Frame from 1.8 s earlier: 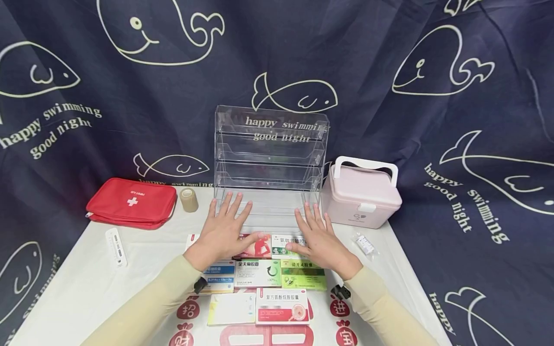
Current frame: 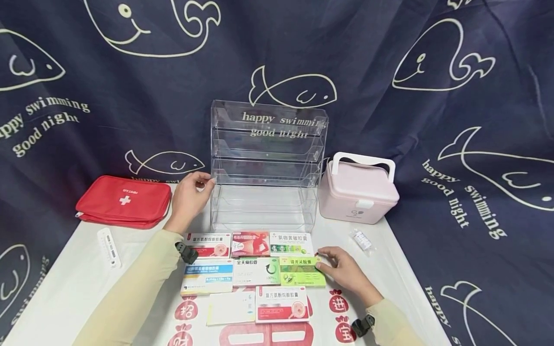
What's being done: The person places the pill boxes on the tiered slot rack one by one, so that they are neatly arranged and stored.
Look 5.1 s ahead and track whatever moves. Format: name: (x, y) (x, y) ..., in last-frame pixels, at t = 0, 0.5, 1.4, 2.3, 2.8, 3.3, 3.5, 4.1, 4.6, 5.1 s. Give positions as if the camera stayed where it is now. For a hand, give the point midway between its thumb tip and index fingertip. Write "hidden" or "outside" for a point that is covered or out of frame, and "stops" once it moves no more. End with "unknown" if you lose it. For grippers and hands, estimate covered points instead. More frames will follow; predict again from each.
yellow-green pill box: (302, 271) (303, 272) (304, 270) (307, 258) (303, 253) (278, 182) (268, 142) (241, 98) (241, 112) (239, 112)
right hand: (322, 258) (319, 262) (324, 262) (330, 258) (328, 247) (306, 175) (296, 134) (265, 88) (264, 103) (266, 103)

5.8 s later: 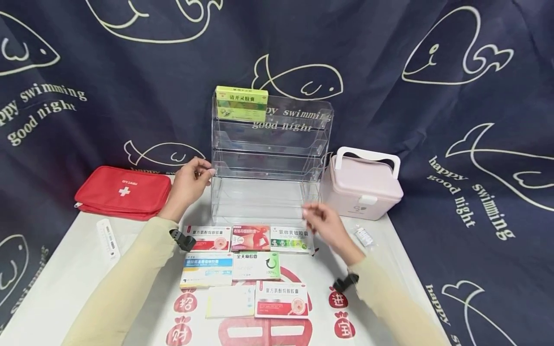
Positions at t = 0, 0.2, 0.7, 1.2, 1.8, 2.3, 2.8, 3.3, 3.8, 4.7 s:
right hand: (307, 210) (313, 236) (315, 239) (315, 240) (313, 239) (317, 240) (319, 238) (320, 237) (320, 238) (320, 232)

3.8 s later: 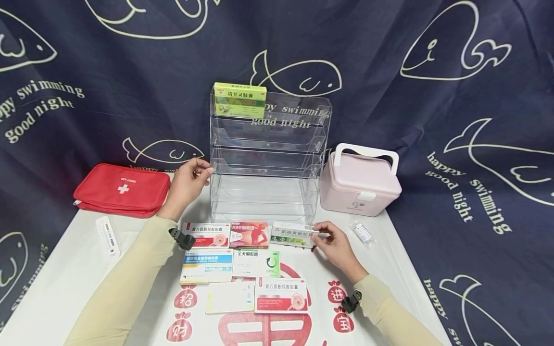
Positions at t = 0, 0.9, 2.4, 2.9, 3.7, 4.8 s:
white pill box with green picture strip: (293, 235) (293, 230) (304, 87) (306, 89) (300, 104) (302, 105)
right hand: (319, 235) (319, 228) (333, 80) (334, 80) (328, 95) (330, 144)

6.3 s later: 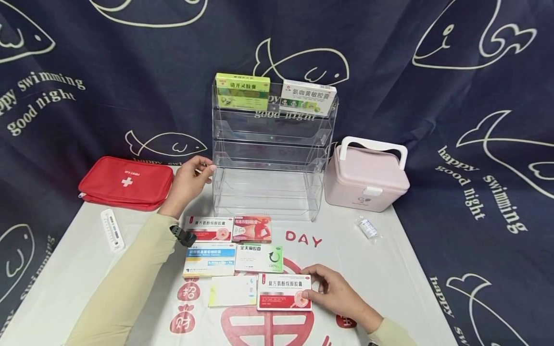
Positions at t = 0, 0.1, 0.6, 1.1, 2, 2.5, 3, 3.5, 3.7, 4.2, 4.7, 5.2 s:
red and white pill box: (284, 292) (284, 292) (285, 287) (287, 280) (288, 275) (289, 271) (292, 218) (262, 127) (256, 110) (243, 118) (242, 124) (242, 124)
right hand: (306, 284) (307, 283) (309, 279) (311, 279) (312, 277) (312, 274) (320, 209) (290, 116) (282, 103) (268, 108) (266, 116) (267, 117)

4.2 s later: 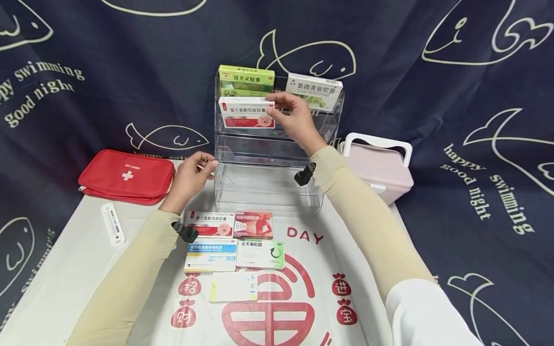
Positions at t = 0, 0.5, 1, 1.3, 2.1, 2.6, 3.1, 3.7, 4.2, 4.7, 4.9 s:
right hand: (272, 103) (270, 111) (271, 112) (270, 112) (293, 226) (291, 252) (287, 251) (286, 256) (290, 256) stops

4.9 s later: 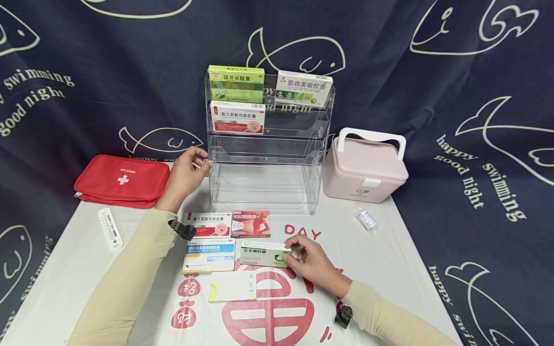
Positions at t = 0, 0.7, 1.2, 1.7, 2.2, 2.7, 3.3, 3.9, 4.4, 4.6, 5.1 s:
white and green pill box with ring logo: (265, 255) (267, 252) (267, 251) (281, 211) (302, 126) (304, 104) (297, 115) (298, 119) stops
right hand: (290, 255) (293, 254) (291, 251) (307, 205) (331, 121) (331, 98) (322, 105) (325, 110) stops

